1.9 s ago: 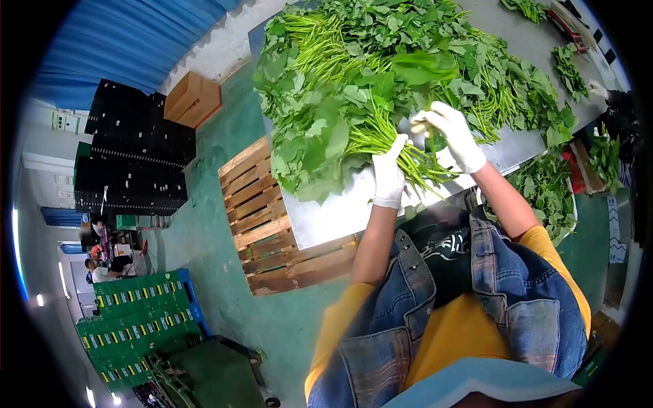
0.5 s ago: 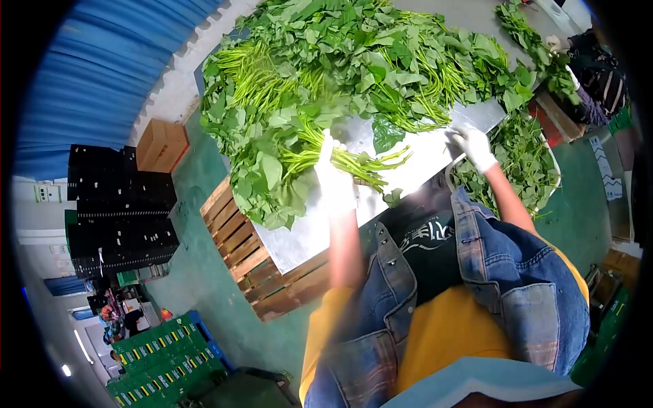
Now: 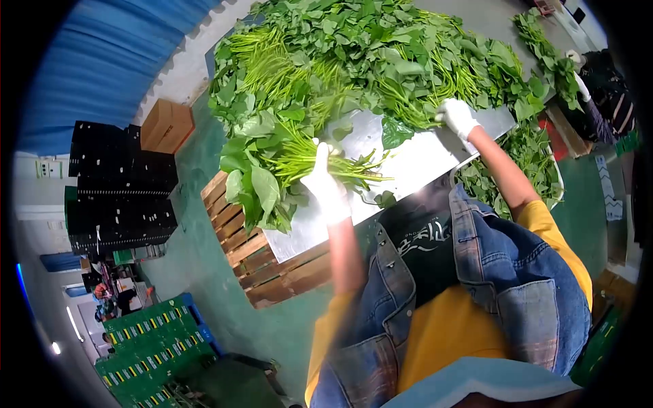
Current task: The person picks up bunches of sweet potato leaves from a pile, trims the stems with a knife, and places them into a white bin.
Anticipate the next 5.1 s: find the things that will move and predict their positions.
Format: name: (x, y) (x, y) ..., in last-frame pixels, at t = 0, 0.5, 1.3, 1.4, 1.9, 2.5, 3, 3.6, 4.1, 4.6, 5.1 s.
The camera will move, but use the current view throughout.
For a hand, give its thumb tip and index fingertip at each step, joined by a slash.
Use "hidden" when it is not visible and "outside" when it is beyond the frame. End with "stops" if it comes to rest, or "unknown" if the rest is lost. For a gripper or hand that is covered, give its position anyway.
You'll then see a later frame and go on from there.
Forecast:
large bunch of sweet potato leaves: (289, 161) (319, 128) (376, 103) (382, 105) (392, 104) (363, 100) (385, 93) (344, 107) (312, 131) (281, 156) (306, 128)
left hand: (325, 147)/(316, 141) (368, 129)/(356, 122) (420, 133)/(414, 121) (427, 133)/(419, 117) (434, 126)/(425, 114) (410, 115)/(402, 108) (429, 115)/(420, 107) (391, 113)/(381, 106) (351, 137)/(348, 125) (321, 147)/(311, 140) (356, 128)/(346, 122)
right hand: (440, 118)/(439, 113) (438, 114)/(431, 112) (431, 140)/(424, 135) (434, 125)/(427, 117) (451, 136)/(445, 131) (477, 172)/(472, 168) (472, 142)/(465, 135) (511, 131)/(497, 122) (444, 104)/(447, 101) (450, 80)/(453, 81) (430, 91)/(424, 84)

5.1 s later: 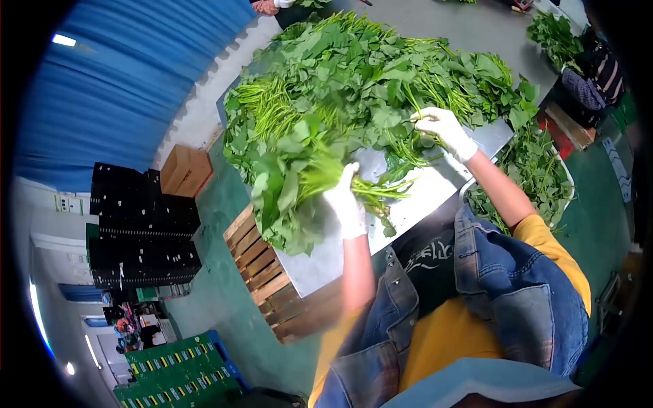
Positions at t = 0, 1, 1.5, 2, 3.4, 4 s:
large bunch of sweet potato leaves: (311, 173) (355, 160) (377, 148) (340, 161) (342, 153) (301, 190)
left hand: (355, 168)/(347, 163) (403, 163)/(393, 159) (417, 169)/(411, 161) (387, 167)/(380, 163) (383, 164)/(381, 159) (325, 185)/(327, 181)
right hand: (419, 123)/(414, 117) (444, 164)/(439, 157) (443, 175)/(436, 174) (500, 129)/(485, 122) (487, 140)/(478, 134) (438, 130)/(442, 127)

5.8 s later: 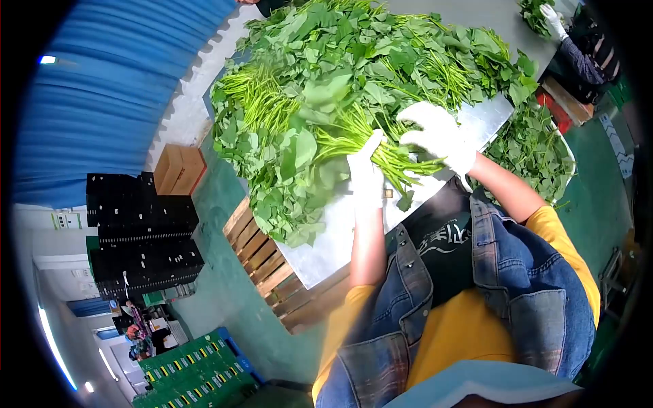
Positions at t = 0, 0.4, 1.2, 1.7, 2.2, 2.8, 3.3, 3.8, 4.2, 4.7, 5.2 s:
large bunch of sweet potato leaves: (337, 135) (350, 132) (336, 141) (312, 170) (327, 145) (344, 131) (344, 132) (329, 139) (353, 130) (346, 132) (343, 135)
left hand: (381, 141)/(374, 133) (397, 142)/(385, 132) (372, 141)/(374, 138) (356, 165)/(354, 160) (374, 148)/(372, 144) (390, 140)/(380, 130) (390, 141)/(381, 134) (374, 146)/(365, 139) (404, 145)/(389, 132) (390, 142)/(378, 134) (388, 144)/(382, 138)
right hand: (409, 138)/(405, 127) (415, 152)/(413, 144) (513, 148)/(525, 135) (421, 104)/(425, 102) (398, 130)/(403, 128) (406, 140)/(400, 129) (405, 131)/(402, 134) (475, 146)/(470, 132) (398, 136)/(402, 133) (429, 140)/(424, 139) (458, 133)/(452, 125)

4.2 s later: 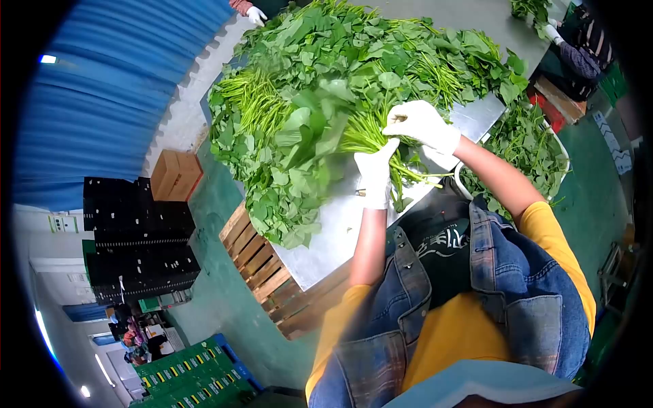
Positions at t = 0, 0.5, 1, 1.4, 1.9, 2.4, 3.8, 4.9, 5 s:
large bunch of sweet potato leaves: (347, 128) (340, 131) (337, 133) (352, 132) (342, 136) (317, 172) (317, 290) (479, 213) (483, 215)
knife with wooden handle: (359, 192) hidden hidden hidden hidden hidden hidden (527, 199) (521, 198)
left hand: (396, 141)/(382, 129) (383, 139)/(371, 132) (381, 140)/(375, 135) (397, 148)/(386, 139) (389, 146)/(380, 137) (369, 163)/(377, 157) (300, 274)/(295, 272) (486, 181)/(479, 178) (494, 185)/(487, 183)
right hand: (390, 131)/(394, 129) (421, 136)/(416, 136) (449, 128)/(442, 121) (430, 160)/(424, 152) (502, 153)/(509, 138) (378, 197)/(375, 166) (365, 191)/(368, 189) (521, 200)/(527, 193) (516, 200)/(519, 191)

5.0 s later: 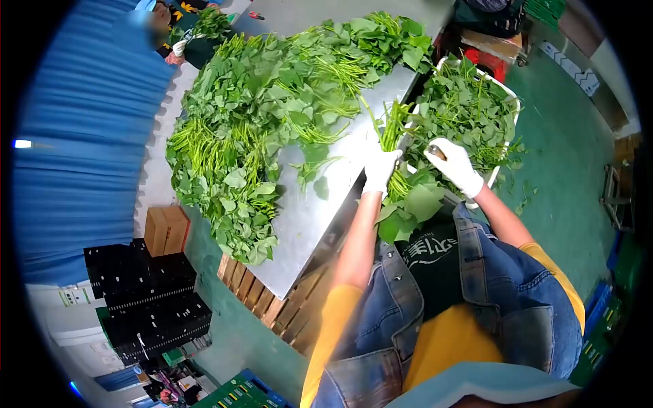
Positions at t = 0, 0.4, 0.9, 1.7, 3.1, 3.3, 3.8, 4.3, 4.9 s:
large bunch of sweet potato leaves: (400, 184) (411, 179) (433, 176) (437, 187) (229, 212) (237, 205) (254, 172) (297, 22) outside
knife with wooden handle: (437, 152) (436, 156) (492, 194) (479, 148) (291, 210) stops
left hand: (400, 150)/(394, 151) (419, 153)/(412, 147) (445, 142)/(436, 134) (450, 142)/(447, 137) (247, 206)/(222, 182) (268, 202)/(257, 173) (293, 169)/(295, 137) (372, 113)/(375, 95) (380, 138)/(384, 121)
right hand: (429, 156)/(432, 146) (432, 159)/(437, 156) (492, 200)/(495, 202) (481, 160)/(484, 160) (252, 207)/(254, 184) (270, 234)/(277, 210) (305, 191)/(312, 190) (324, 37)/(324, 28) (348, 12)/outside

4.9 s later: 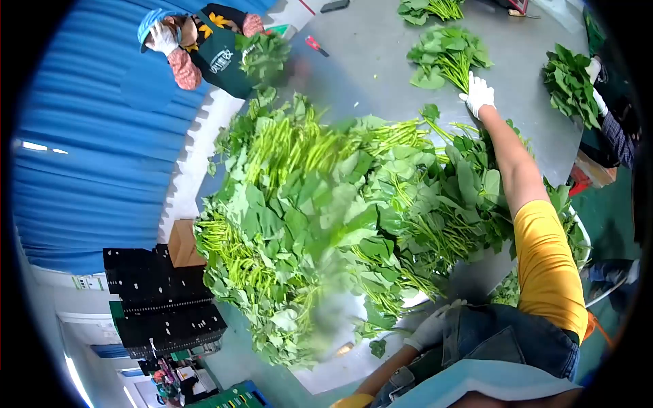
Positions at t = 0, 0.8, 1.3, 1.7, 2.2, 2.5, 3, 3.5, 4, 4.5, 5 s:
large bunch of sweet potato leaves: (449, 61) (446, 96) stops
small bunch of sweet potato leaves: hidden hidden hidden hidden hidden hidden hidden hidden (370, 295) (343, 351) (400, 357)
left hand: (452, 324)/(464, 306) (430, 347)/(430, 341) outside outside (362, 393)/(358, 389) (368, 393)/(366, 385) (374, 383)/(375, 374) (382, 376)/(379, 369) (382, 380)/(382, 372) (354, 369)/(358, 362) (393, 376)/(393, 368)
right hand: (461, 97)/(471, 72) (464, 298)/(467, 284) (345, 372)/(338, 368) (359, 381)/(352, 374) (438, 336)/(437, 322) (473, 321)/(476, 310) (408, 321)/(407, 316) (511, 311)/(512, 304) (408, 319)/(409, 313) (376, 377)/(375, 371) (400, 381)/(404, 377)

